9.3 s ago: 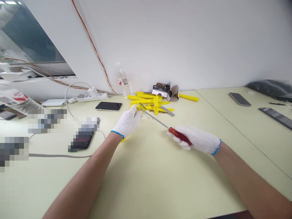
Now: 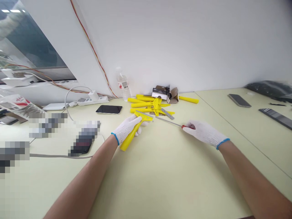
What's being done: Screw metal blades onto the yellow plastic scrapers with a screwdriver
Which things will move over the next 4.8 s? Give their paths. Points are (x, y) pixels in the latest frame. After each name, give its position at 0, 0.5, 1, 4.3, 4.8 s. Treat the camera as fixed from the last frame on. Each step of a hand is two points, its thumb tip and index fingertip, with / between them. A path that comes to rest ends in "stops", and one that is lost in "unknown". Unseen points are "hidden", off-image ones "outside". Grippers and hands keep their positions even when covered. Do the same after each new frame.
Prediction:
red-handled screwdriver: (177, 125) (176, 126) (173, 123) (166, 130) (167, 130)
right hand: (184, 129)/(187, 131) (182, 130)/(183, 130) (177, 125)/(179, 130) (170, 132)/(173, 142) (172, 133)/(175, 143)

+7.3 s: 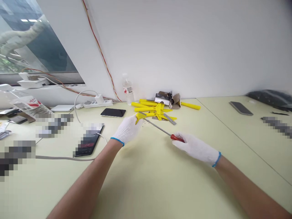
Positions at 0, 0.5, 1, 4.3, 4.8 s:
right hand: (172, 142)/(177, 146) (172, 142)/(172, 141) (172, 141)/(179, 146) (173, 135)/(181, 144) (174, 136)/(179, 146)

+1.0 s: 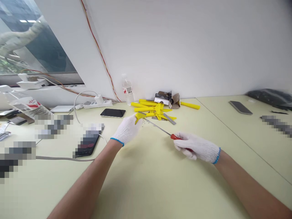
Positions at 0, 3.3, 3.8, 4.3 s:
right hand: (172, 141)/(179, 145) (173, 135)/(181, 144) stops

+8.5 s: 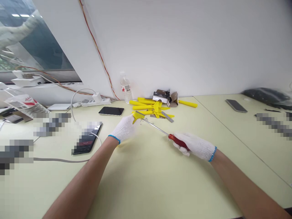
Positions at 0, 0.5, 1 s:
right hand: (172, 134)/(179, 146) (172, 135)/(172, 145) (171, 136)/(175, 143)

